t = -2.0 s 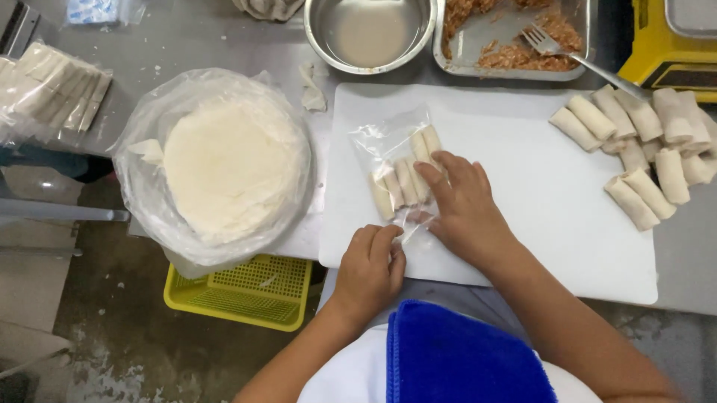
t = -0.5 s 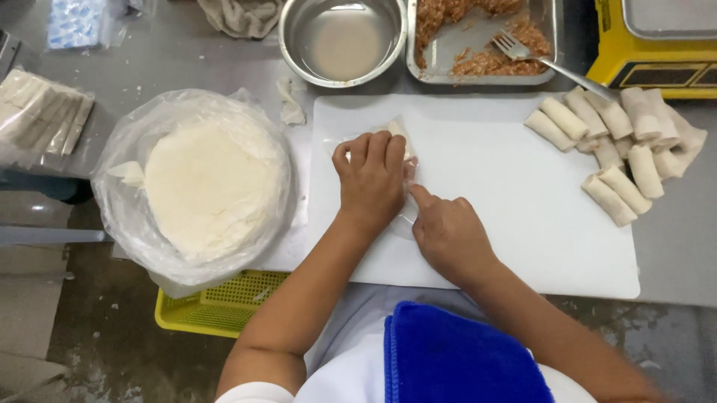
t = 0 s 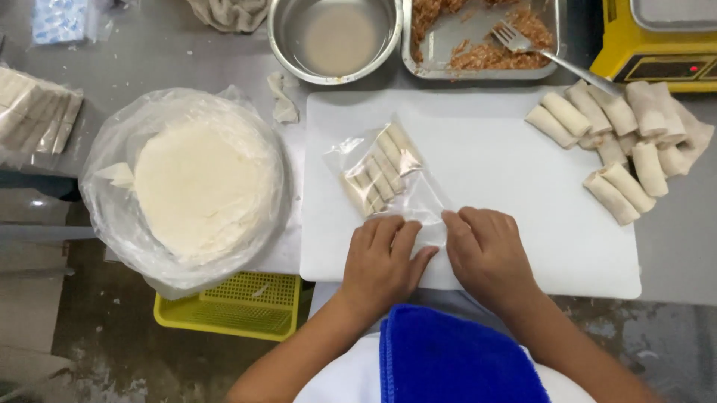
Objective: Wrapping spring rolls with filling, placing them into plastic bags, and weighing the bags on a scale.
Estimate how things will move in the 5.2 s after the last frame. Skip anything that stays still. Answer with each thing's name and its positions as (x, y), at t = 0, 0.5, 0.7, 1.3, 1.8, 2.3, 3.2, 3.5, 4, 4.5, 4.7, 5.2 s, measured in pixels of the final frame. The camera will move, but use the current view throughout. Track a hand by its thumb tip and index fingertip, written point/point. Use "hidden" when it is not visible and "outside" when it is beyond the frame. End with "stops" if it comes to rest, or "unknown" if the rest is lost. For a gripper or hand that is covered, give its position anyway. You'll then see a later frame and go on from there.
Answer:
clear plastic bag of spring rolls: (387, 177) (389, 169) (391, 174) (389, 181) (388, 181) (391, 180) (383, 169) (378, 175) (375, 165) (374, 168) (375, 170) (374, 177)
left hand: (427, 242)/(417, 221) (420, 211)/(428, 201) (407, 236)/(421, 226) (413, 256)/(422, 250) (429, 260)/(434, 263) (361, 216)/(366, 197) (325, 179)/(339, 151) (323, 172)/(328, 166) (367, 219)/(372, 198) (353, 218)/(362, 201) (316, 181)/(323, 162) (339, 149)/(341, 140)
right hand: (452, 232)/(442, 212) (466, 216)/(461, 205) (474, 215)/(472, 206) (460, 257)/(436, 220) (440, 247)/(429, 219) (415, 221)/(398, 205) (408, 219)/(376, 202) (406, 227)/(376, 204) (384, 213)/(378, 203) (392, 219)/(359, 216) (398, 221)/(362, 217) (405, 205)/(387, 179)

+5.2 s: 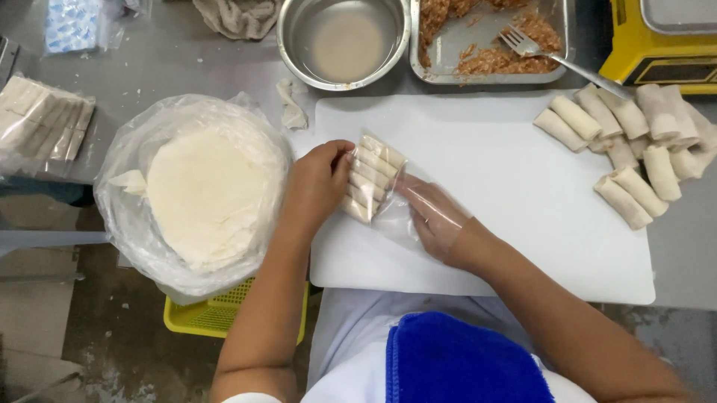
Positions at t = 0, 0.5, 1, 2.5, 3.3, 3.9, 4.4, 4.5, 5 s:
clear plastic bag of spring rolls: (382, 185) (382, 180) (385, 182) (395, 202) (383, 182) (378, 182) (384, 180) (384, 182) (391, 181)
left hand: (348, 158)/(349, 149) (347, 154)/(350, 144) (364, 142)/(366, 134) (415, 206)/(419, 151) (450, 272)/(460, 257) (418, 252)/(425, 239) (354, 175)/(344, 156) (358, 180)/(345, 157) (374, 167)/(382, 147)
right hand: (413, 212)/(395, 187) (408, 206)/(380, 186) (409, 176)/(408, 159) (457, 283)/(437, 259) (432, 256)/(412, 232) (403, 232)/(384, 225) (401, 215)/(379, 197) (401, 213)/(386, 196) (403, 209)/(400, 179)

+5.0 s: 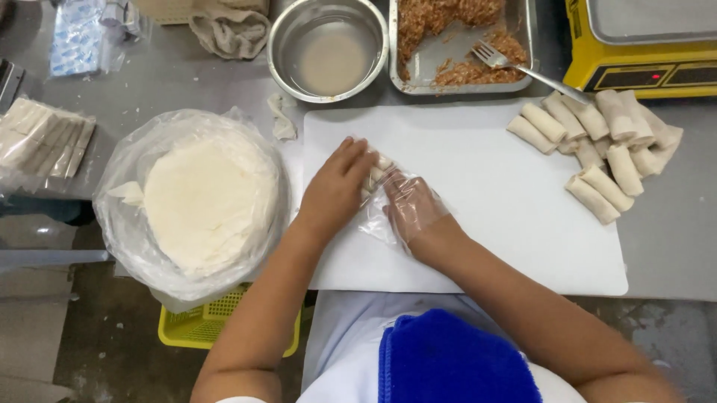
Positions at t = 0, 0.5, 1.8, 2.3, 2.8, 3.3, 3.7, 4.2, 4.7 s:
clear plastic bag of spring rolls: (379, 186) (374, 189) outside outside stops
handful of spring rolls: (544, 123) (544, 123) (539, 136) (629, 114) outside outside stops
single spring roll: hidden hidden hidden (599, 121) (509, 158) (379, 241) (430, 202) (475, 218) (550, 206)
left hand: (361, 171)/(369, 153) (426, 256)/(429, 199) outside (629, 126)/(625, 73) (518, 156)/(529, 135) (395, 226)/(395, 210) (433, 189)/(432, 180) (477, 188)/(488, 183) (500, 207)/(499, 189)
right hand: (389, 210)/(386, 183) (533, 215)/(517, 198) (527, 160)/(520, 140) (615, 104)/(617, 80) outside outside (457, 212)/(446, 181) (481, 230)/(483, 202) (568, 219)/(582, 198)

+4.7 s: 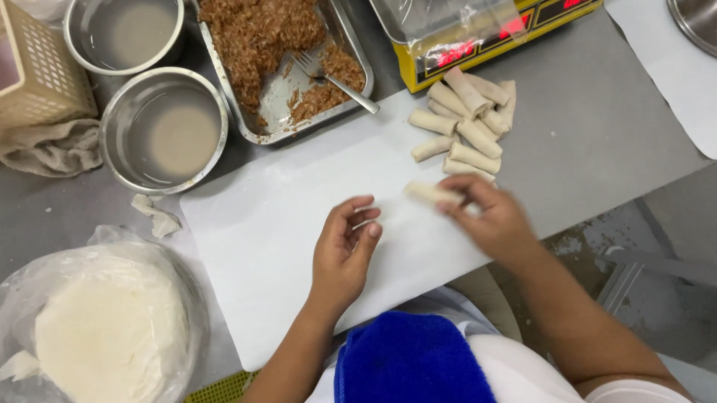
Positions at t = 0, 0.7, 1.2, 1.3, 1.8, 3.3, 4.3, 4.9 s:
clear plastic bag of spring rolls: (454, 17) (454, 17) (454, 17) (454, 17) (454, 17) (454, 17) outside (545, 223)
handful of spring rolls: outside outside outside outside outside outside outside (552, 190)
single spring roll: (434, 195) (506, 107) (525, 120) stops
single spring roll: (467, 92) (467, 92) (499, 73) (522, 69) (525, 89) stops
left hand: (377, 228)/(373, 210) (302, 265)/(308, 256) (283, 274)/(288, 266) (287, 271)/(292, 264) (297, 266)/(304, 259) (380, 211)/(389, 207) outside (473, 210)/(504, 185)
right hand: (448, 206)/(451, 182) (506, 110)/(501, 98) (518, 75)/(502, 67) (539, 73)/(529, 59) (554, 67)/(540, 61) outside outside (554, 189)/(567, 163)

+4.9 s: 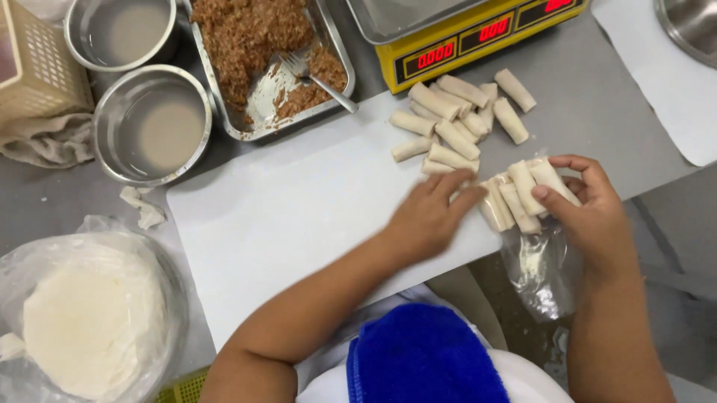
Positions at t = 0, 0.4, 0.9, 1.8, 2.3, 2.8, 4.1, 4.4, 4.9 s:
clear plastic bag of spring rolls: (524, 224) (520, 207) (471, 196) (467, 192) stops
handful of spring rolls: (533, 190) (527, 178) (486, 174) stops
small cluster of spring rolls: (441, 160) (431, 147) (416, 155) (388, 130) (393, 134) stops
thin stack of round wrappers: (90, 322) (90, 322) (90, 322) (90, 322) (90, 322) (90, 322) outside (173, 272) (303, 269)
left hand: (454, 210)/(485, 184) (462, 170)/(466, 166) (426, 190)/(417, 142) (392, 145)/(367, 108) (197, 284)/(179, 269) (68, 363)/(41, 365) (133, 358)/(97, 328) (96, 363)/(108, 305) (227, 284)/(226, 255)
right hand: (535, 189)/(549, 163) (531, 174)/(540, 151) (486, 167)/(504, 152) (498, 186)/(528, 148) (355, 270)/(351, 248) (207, 294)/(181, 289) outside (193, 238)/(188, 225) (326, 215)/(311, 187)

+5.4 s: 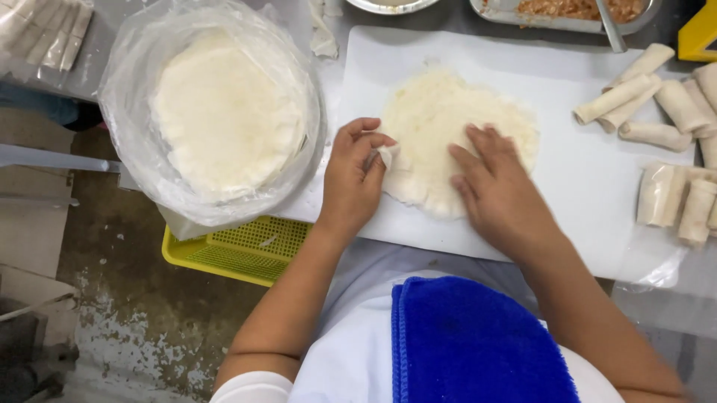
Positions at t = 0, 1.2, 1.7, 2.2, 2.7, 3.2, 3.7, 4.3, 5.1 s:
thin stack of round wrappers: (459, 140) (455, 136) (455, 142) (448, 136) (454, 129) (450, 147) (439, 149) (466, 158) (473, 147)
torn wrapper scrap: (387, 154) outside outside outside outside outside outside hidden hidden
left hand: (379, 159)/(394, 144) (375, 136)/(372, 129) (410, 192)/(381, 127) (394, 169)/(377, 139) (391, 159)/(387, 146) (390, 167)/(395, 138) (372, 172)/(380, 159) (412, 155)/(401, 127) (430, 193)/(406, 139)
right hand: (452, 180)/(450, 146) (423, 195)/(422, 158) (429, 180)/(423, 181) (445, 185)/(440, 180) (401, 169)/(403, 148) (469, 126)/(462, 122) (549, 120)/(549, 101) (524, 164)/(569, 120) (443, 190)/(432, 188)

